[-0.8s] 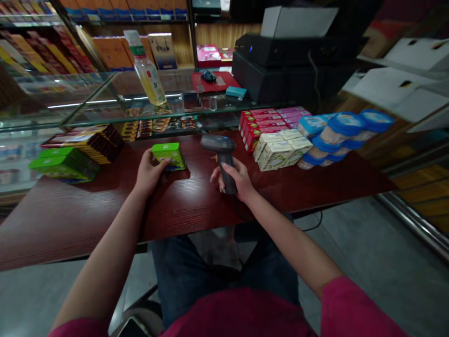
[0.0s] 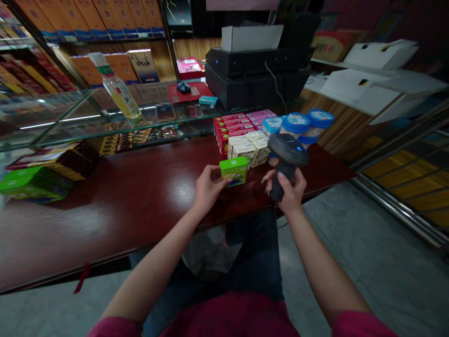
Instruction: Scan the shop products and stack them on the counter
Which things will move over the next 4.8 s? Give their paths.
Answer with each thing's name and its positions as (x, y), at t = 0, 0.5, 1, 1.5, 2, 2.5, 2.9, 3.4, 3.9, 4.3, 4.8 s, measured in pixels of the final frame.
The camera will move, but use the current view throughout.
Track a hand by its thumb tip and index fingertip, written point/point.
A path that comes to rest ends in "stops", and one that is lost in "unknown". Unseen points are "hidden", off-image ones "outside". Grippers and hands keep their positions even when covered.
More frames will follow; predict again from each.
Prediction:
black barcode scanner: (286, 160) (320, 162) (258, 163) (158, 174) (157, 176) (160, 172) (162, 171) (233, 169) (305, 161) (293, 158) (200, 164)
green box: (234, 171) (270, 160) stops
green box: (25, 185) (25, 185) (25, 185) (27, 189) (82, 176) (127, 163) (128, 163) (182, 175) (244, 172) (245, 164) (245, 166)
left hand: (230, 178)/(222, 170) (263, 170)/(259, 156) (227, 173)/(223, 164) (56, 185)/outside (82, 173)/(82, 174) (130, 160)/(127, 159) (129, 162)/(126, 161) (188, 182)/(177, 168) (240, 178)/(235, 162) (245, 171)/(233, 158) (160, 166)/(151, 160)
right hand: (277, 172)/(279, 170) (304, 173)/(307, 168) (246, 175)/(250, 172) (155, 177)/(160, 179) (152, 181)/(157, 182) (154, 179)/(162, 179) (156, 176)/(164, 176) (227, 180)/(230, 178) (298, 171)/(295, 169) (285, 167)/(285, 164) (203, 175)/(202, 175)

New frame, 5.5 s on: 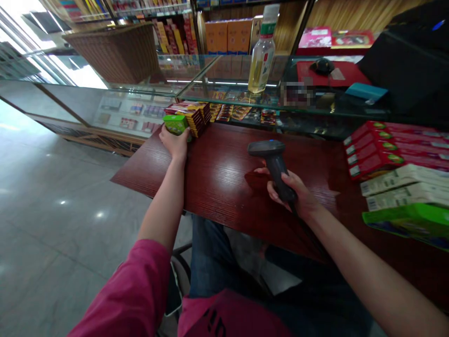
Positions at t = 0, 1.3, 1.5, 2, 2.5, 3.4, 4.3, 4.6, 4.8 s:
black barcode scanner: (273, 163) (322, 181) (409, 218) hidden outside (356, 170) (274, 160) (258, 168) (254, 171)
green box: (176, 124) (247, 149) (263, 164) (430, 257) (447, 234) outside stops
red and yellow packet: hidden hidden hidden hidden hidden (186, 109) (217, 120) (241, 140) (243, 143)
left hand: (188, 129)/(165, 122) (253, 164)/(244, 141) (267, 179)/(261, 160) (416, 270)/(429, 252) (438, 259)/outside (219, 142)/(218, 131) (209, 124)/(209, 121) (238, 137)/(237, 137) (240, 139)/(239, 140)
right hand: (280, 173)/(265, 168) (321, 207)/(311, 192) (403, 253)/(380, 229) outside outside (350, 196)/(334, 182) (273, 181)/(265, 174) (260, 195)/(256, 173) (259, 195)/(255, 175)

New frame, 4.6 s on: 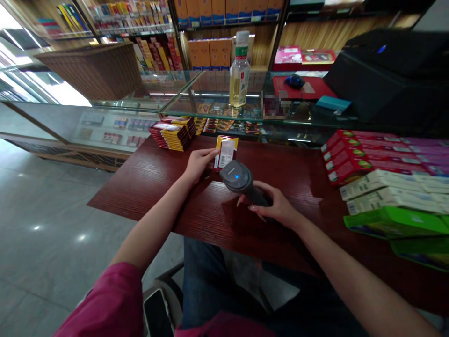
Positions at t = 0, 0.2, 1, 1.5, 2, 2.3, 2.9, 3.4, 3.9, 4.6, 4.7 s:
black barcode scanner: (242, 182) (239, 185) (294, 161) (402, 154) (384, 155) (329, 158) (282, 172) (261, 183) (259, 183) (349, 154) (359, 154)
red and yellow packet: (225, 153) (228, 155) (248, 157) (307, 153) (306, 149) (306, 149) (306, 149) (306, 149) (306, 149) (306, 149) hidden
red and yellow packet: hidden hidden hidden hidden hidden (172, 122) (168, 131) (236, 156) (238, 160) (288, 152) (305, 149)
left hand: (222, 150)/(222, 150) (224, 153)/(224, 153) (240, 163)/(244, 158) (303, 163)/(305, 154) (310, 161)/(314, 147) (240, 148)/(251, 132) (169, 139)/(173, 132) (231, 150)/(230, 151) (235, 153)/(234, 153) (273, 157)/(275, 154) (287, 155)/(289, 153)
right hand: (246, 209)/(241, 187) (245, 210)/(240, 188) (284, 181)/(288, 166) (364, 168)/(370, 167) (350, 170)/(356, 169) (323, 172)/(313, 167) (277, 191)/(271, 186) (264, 207)/(262, 190) (263, 206)/(262, 190) (328, 169)/(327, 172) (336, 167)/(336, 170)

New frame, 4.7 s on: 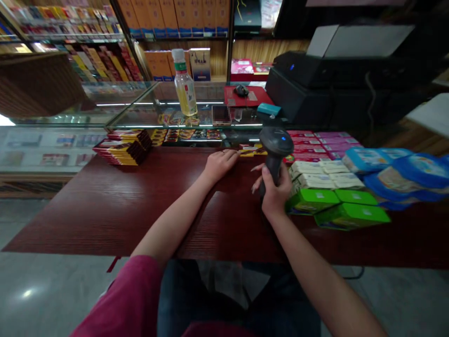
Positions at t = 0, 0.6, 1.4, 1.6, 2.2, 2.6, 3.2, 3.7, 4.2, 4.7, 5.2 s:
black barcode scanner: (275, 152) (287, 149) (220, 176) (218, 177) (208, 185) (208, 187) (247, 159) (281, 151) (255, 158) (209, 172) (201, 182)
red and yellow packet: (244, 151) (257, 146) (245, 150) (245, 150) (245, 150) (245, 150) hidden hidden hidden hidden hidden
red and yellow packet: hidden (124, 141) (96, 147) (95, 149) (173, 168) (181, 174) (196, 156) (256, 147) (252, 147) (247, 147) (247, 147)
red and yellow packet: hidden hidden hidden hidden hidden hidden hidden hidden (117, 150) (119, 152) (181, 159)
left hand: (236, 157)/(238, 155) (254, 155)/(258, 148) (113, 161)/(111, 146) (112, 157)/(114, 143) (177, 161)/(180, 160) (185, 169)/(188, 168) (198, 160)/(200, 156) (251, 153)/(256, 150) (204, 146)/(208, 134) (118, 157)/(126, 148) (178, 159)/(180, 158)
right hand: (261, 164)/(265, 167) (275, 160)/(275, 162) (220, 192)/(219, 188) (219, 194)/(218, 190) (213, 211)/(214, 191) (212, 211)/(211, 192) (240, 173)/(244, 171) (267, 163)/(273, 160) (249, 168)/(250, 166) (208, 187)/(208, 184) (204, 206)/(205, 187)

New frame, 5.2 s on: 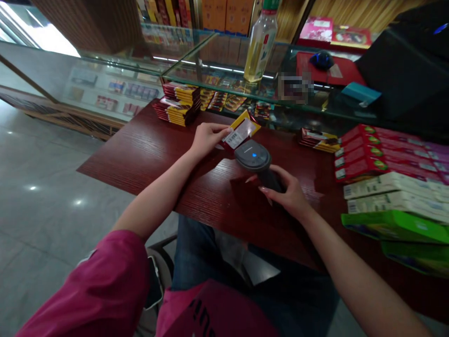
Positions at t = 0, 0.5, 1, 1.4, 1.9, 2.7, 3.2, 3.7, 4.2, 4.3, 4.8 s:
black barcode scanner: (258, 162) (257, 164) (368, 142) (398, 145) (371, 147) (282, 158) (263, 165) (272, 157) (385, 147) (380, 148) (339, 146)
red and yellow packet: (241, 130) (239, 138) (290, 132) (341, 134) (336, 134) (326, 135) (326, 135) (326, 135) hidden hidden hidden
red and yellow packet: hidden hidden hidden hidden (201, 97) (187, 109) (244, 141) (250, 139) (359, 135) (357, 137) hidden
left hand: (232, 130)/(232, 129) (232, 133)/(233, 133) (267, 136)/(272, 132) (315, 144)/(323, 141) (310, 140)/(322, 130) (183, 115)/(191, 109) (236, 136)/(235, 137) (239, 137)/(238, 137) (306, 141)/(315, 138) (312, 143)/(323, 140) (284, 132)/(297, 118)
right hand: (257, 188)/(258, 168) (256, 189)/(258, 171) (343, 154)/(340, 151) (375, 152)/(368, 148) (353, 155)/(347, 151) (277, 183)/(272, 171) (261, 190)/(262, 172) (269, 184)/(271, 171) (352, 155)/(359, 151) (351, 156)/(360, 151) (319, 157)/(321, 155)

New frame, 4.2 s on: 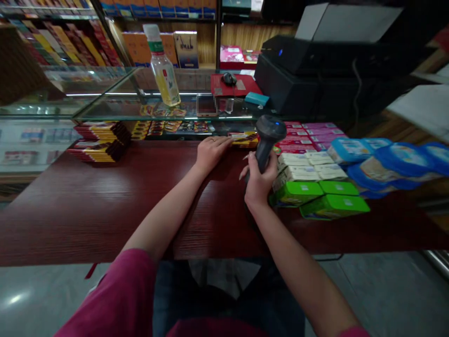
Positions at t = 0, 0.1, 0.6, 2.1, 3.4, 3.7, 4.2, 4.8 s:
black barcode scanner: (267, 139) (267, 139) (238, 147) (188, 178) (241, 145) (206, 163) (197, 168) (195, 173)
red and yellow packet: (241, 137) (246, 137) hidden (213, 142) hidden hidden hidden hidden
red and yellow packet: hidden hidden (84, 145) (158, 167) hidden (232, 134) stops
red and yellow packet: hidden hidden hidden hidden (91, 148) (87, 150) (157, 155) (160, 160)
left hand: (227, 145)/(234, 141) (235, 145)/(243, 141) (208, 143)/(214, 129) (166, 160)/(168, 159) (193, 142)/(201, 130) (91, 159)/(92, 142) (160, 152)/(165, 149) (167, 156)/(173, 158)
right hand: (249, 151)/(259, 144) (250, 151)/(261, 144) (225, 160)/(232, 156) (191, 201)/(194, 188) (230, 160)/(236, 159) (202, 177)/(205, 178) (195, 189)/(201, 182) (196, 196)/(200, 184)

